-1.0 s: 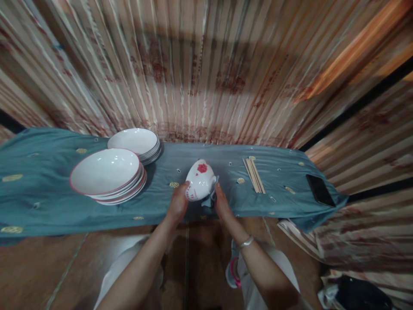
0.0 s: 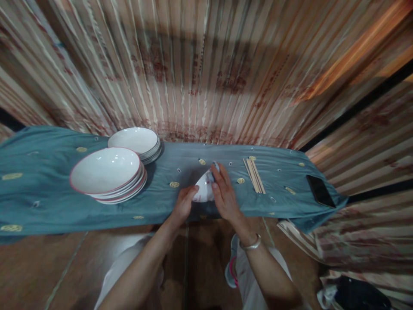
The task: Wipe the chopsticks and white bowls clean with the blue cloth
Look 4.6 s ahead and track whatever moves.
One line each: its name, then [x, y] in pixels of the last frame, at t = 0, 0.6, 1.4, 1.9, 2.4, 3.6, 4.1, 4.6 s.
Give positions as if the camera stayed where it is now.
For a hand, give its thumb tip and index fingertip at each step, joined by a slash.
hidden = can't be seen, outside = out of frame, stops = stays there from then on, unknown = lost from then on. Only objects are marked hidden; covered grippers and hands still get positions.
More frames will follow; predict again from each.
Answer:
white bowl with red flower pattern: [205, 186] [202, 189] [208, 183] [202, 180] [194, 180] [190, 176] [198, 177] [200, 179]
blue cloth: [212, 177] [207, 177] [222, 185] [215, 189] [209, 193] [195, 191] [206, 189] [214, 187]
left hand: [199, 186]/[203, 193] [202, 187]/[202, 193] [198, 185]/[200, 192] [191, 181]/[196, 185] [184, 177]/[191, 172] [182, 178]/[190, 171] [190, 178]/[196, 177] [190, 179]/[194, 175]
right hand: [214, 185]/[213, 166] [210, 187]/[206, 169] [224, 173]/[217, 168] [218, 176]/[211, 177] [212, 185]/[207, 180] [203, 198]/[198, 183] [211, 189]/[208, 173] [220, 183]/[218, 171]

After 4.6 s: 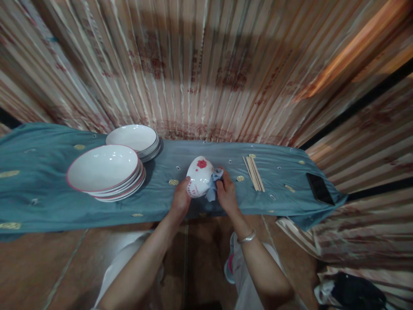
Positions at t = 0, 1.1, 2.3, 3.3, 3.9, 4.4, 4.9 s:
white bowl with red flower pattern: [199, 177] [190, 175] [191, 174] [192, 178] [198, 177] stops
blue cloth: [214, 185] [198, 189] hidden [206, 191] [216, 180] [211, 180] [208, 185]
left hand: [189, 176]/[193, 173] [180, 173]/[188, 165] [177, 178]/[186, 173] [181, 175]/[189, 168] [189, 175]/[194, 170] [188, 174]/[194, 169] [189, 173]/[197, 171]
right hand: [220, 181]/[217, 169] [201, 196]/[205, 178] [190, 199]/[180, 186] [212, 190]/[209, 176] [221, 176]/[216, 170] [216, 186]/[211, 173] [215, 191]/[208, 177]

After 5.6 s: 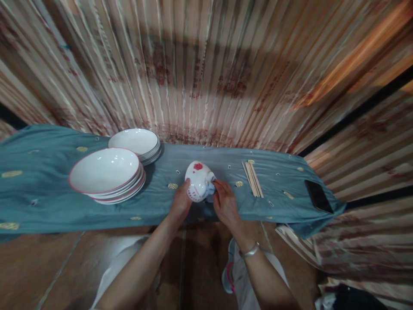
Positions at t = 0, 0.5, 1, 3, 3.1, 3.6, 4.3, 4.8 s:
white bowl with red flower pattern: [197, 180] [202, 178] [211, 177] [205, 177] [204, 176] [208, 181] [215, 188] [212, 189]
blue cloth: [208, 189] [210, 192] [203, 189] hidden [208, 211] [228, 200] [229, 184] [223, 177]
left hand: [190, 178]/[197, 176] [194, 180]/[201, 185] [203, 189]/[207, 191] [202, 184]/[202, 189] [202, 184]/[202, 190] [212, 193]/[211, 197] [216, 205]/[211, 181] [216, 207]/[193, 183]
right hand: [216, 192]/[210, 182] [218, 193]/[212, 181] [210, 192]/[204, 176] unknown

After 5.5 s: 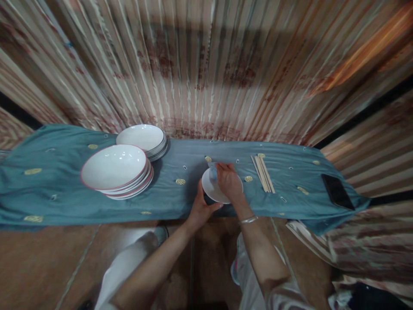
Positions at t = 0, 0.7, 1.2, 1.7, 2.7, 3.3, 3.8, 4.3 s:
white bowl with red flower pattern: [218, 186] [223, 183] [223, 183] [223, 185] [235, 162] [240, 150] stops
blue cloth: [214, 174] [198, 187] [216, 203] [243, 188] [245, 187] [249, 171] [249, 172] [223, 186]
left hand: [222, 204]/[205, 178] [221, 203]/[214, 188] [223, 204]/[206, 178] [222, 202]/[205, 177] [231, 178]/[218, 162] [241, 170]/[230, 154] [241, 171]/[230, 156] [228, 189]/[223, 183]
right hand: [218, 171]/[214, 167] [207, 191]/[196, 190] [223, 203]/[215, 205] [249, 189]/[243, 187] [244, 171]/[244, 174] [248, 158]/[247, 157] [252, 156]/[246, 160] [227, 178]/[222, 177]

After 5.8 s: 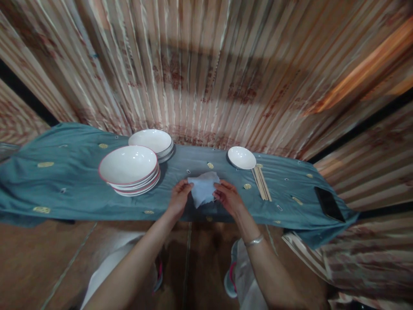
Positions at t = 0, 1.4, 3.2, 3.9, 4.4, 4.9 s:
blue cloth: [203, 189] [203, 197] [160, 168] [224, 193] [242, 198] [223, 192]
white bowl with red rim: [128, 164] [128, 164] [123, 166] [198, 177] [217, 186] [225, 189]
right hand: [214, 185]/[217, 183] [215, 191]/[212, 188] [151, 160]/[153, 161] [224, 181]/[224, 179] [243, 189]/[241, 185] [221, 199]/[217, 191]

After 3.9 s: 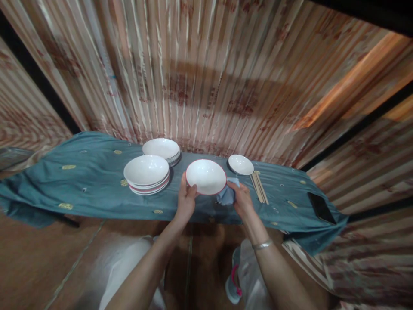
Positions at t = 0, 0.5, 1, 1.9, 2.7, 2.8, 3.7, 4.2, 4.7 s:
blue cloth: [227, 192] [242, 198] [225, 193] [223, 184] [229, 188] [230, 189] [225, 203] [224, 187] [225, 186]
white bowl with red rim: [206, 177] [220, 187] [227, 190] [230, 189] [228, 191] [228, 191] [230, 190] [232, 190] [228, 193]
left hand: [197, 184]/[187, 171] [210, 192]/[206, 180] [218, 189]/[215, 180] [217, 187]/[217, 179] [220, 188]/[217, 180] [219, 188]/[217, 180] [220, 188]/[219, 180] stops
right hand: [227, 182]/[226, 180] [243, 190]/[241, 187] [224, 199]/[220, 193] [219, 195]/[217, 182] [229, 197]/[226, 189] [230, 199]/[226, 192] [224, 200]/[218, 189] [224, 194]/[224, 178] [232, 191]/[232, 177]

